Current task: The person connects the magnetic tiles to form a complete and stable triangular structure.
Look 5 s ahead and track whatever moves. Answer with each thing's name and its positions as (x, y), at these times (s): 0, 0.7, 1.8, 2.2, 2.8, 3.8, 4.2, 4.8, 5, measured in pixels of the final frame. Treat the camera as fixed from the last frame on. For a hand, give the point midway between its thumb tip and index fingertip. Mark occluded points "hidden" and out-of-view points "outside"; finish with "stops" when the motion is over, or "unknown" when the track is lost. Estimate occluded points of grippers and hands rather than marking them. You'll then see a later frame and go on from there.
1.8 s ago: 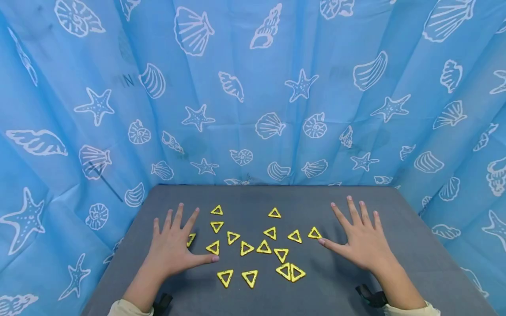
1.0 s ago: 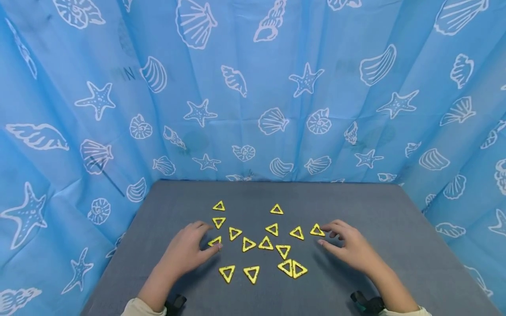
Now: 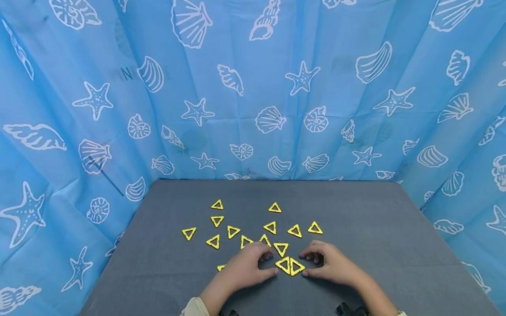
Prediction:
yellow and red triangular magnetic tile: (281, 248) (281, 248) (281, 248) (281, 248) (281, 248) (281, 249) (284, 252) (285, 255) (287, 257)
left hand: (282, 264) (286, 268) (285, 269) (285, 269) (286, 249) (284, 248) (286, 255) (290, 259) (291, 260)
right hand: (305, 264) (305, 266) (297, 261) (294, 261) (295, 263) (301, 259) stops

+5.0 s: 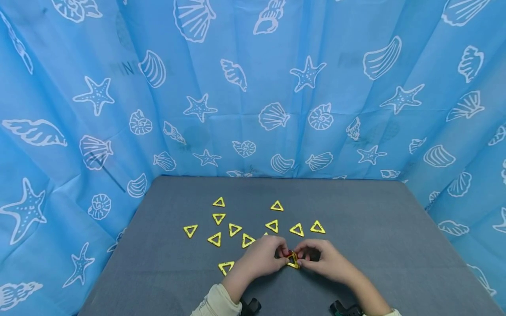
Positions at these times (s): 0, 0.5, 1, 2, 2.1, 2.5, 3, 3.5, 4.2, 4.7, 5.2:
yellow and red triangular magnetic tile: (296, 259) (295, 257) (294, 256) (291, 255) stops
yellow and red triangular magnetic tile: (318, 227) (318, 227) (318, 227) (318, 227) (318, 227) (315, 227) (316, 228) (322, 231) (314, 244) (301, 256) (296, 259)
right hand: (300, 258) (300, 258) (301, 257) (303, 251) (304, 245) (319, 225) (320, 228) (323, 232) (316, 245) (304, 258) (297, 257)

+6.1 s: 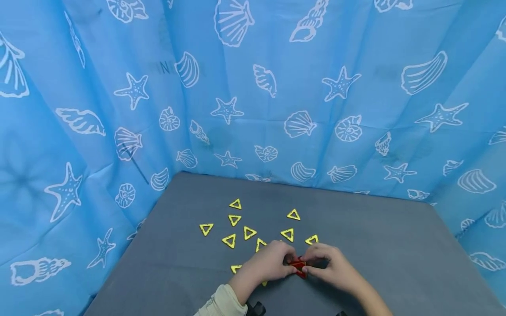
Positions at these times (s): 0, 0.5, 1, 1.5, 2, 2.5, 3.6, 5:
yellow and red triangular magnetic tile: (313, 240) (313, 240) (313, 240) (313, 240) (313, 240) (314, 241) (309, 237) (301, 238)
left hand: (302, 269) (304, 268) (303, 268) (297, 251) (296, 227) (294, 233) (295, 239) (288, 246)
right hand: (306, 265) (307, 263) (308, 260) (316, 238) (318, 232) (319, 241) (316, 239) (311, 237)

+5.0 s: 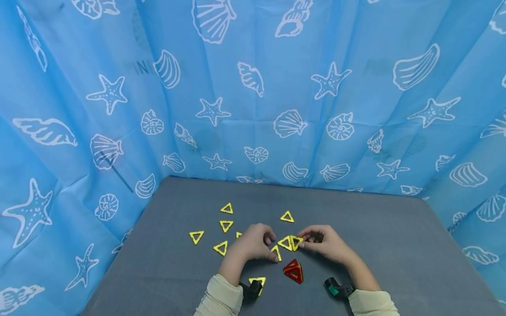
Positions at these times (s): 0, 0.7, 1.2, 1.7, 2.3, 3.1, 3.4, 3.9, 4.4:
yellow and red triangular magnetic tile: (276, 253) (274, 250) (274, 237) (276, 236) (280, 239) (284, 241) stops
left hand: (282, 250) (279, 251) (280, 237) (281, 238) (284, 241) (290, 246) stops

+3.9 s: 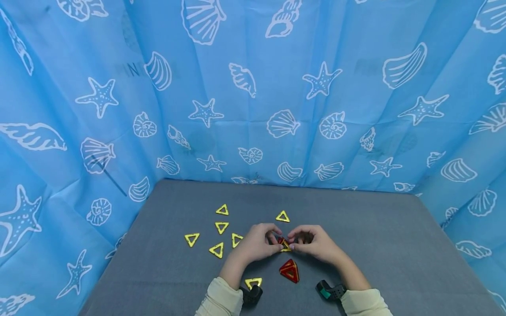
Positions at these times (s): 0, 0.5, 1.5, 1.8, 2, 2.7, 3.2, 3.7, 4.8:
yellow and red triangular magnetic tile: (286, 243) (286, 243) (286, 243) (283, 242) (282, 242) (276, 239) stops
yellow and red triangular magnetic tile: (282, 217) (282, 217) (283, 218) (283, 218) (282, 218) (288, 222) (287, 231) (283, 239) (280, 240)
right hand: (295, 241) (295, 242) (294, 226) (287, 218) (286, 219) (291, 223) (292, 230) (288, 234) (283, 234)

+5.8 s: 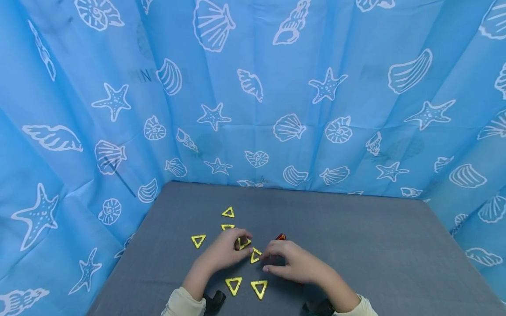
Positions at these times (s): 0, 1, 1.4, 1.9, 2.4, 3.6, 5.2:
yellow and red triangular magnetic tile: (255, 255) (256, 255) (253, 255) (250, 256) (249, 255) (263, 262) (262, 263)
yellow and red triangular magnetic tile: (259, 288) (260, 288) (260, 289) (262, 290) (263, 282) (270, 257) (269, 259)
left hand: (258, 245) (261, 256) (258, 255) (255, 254) (254, 254) (266, 263) (250, 248)
right hand: (266, 266) (260, 290) (260, 290) (261, 291) (264, 282) (272, 255) (273, 256)

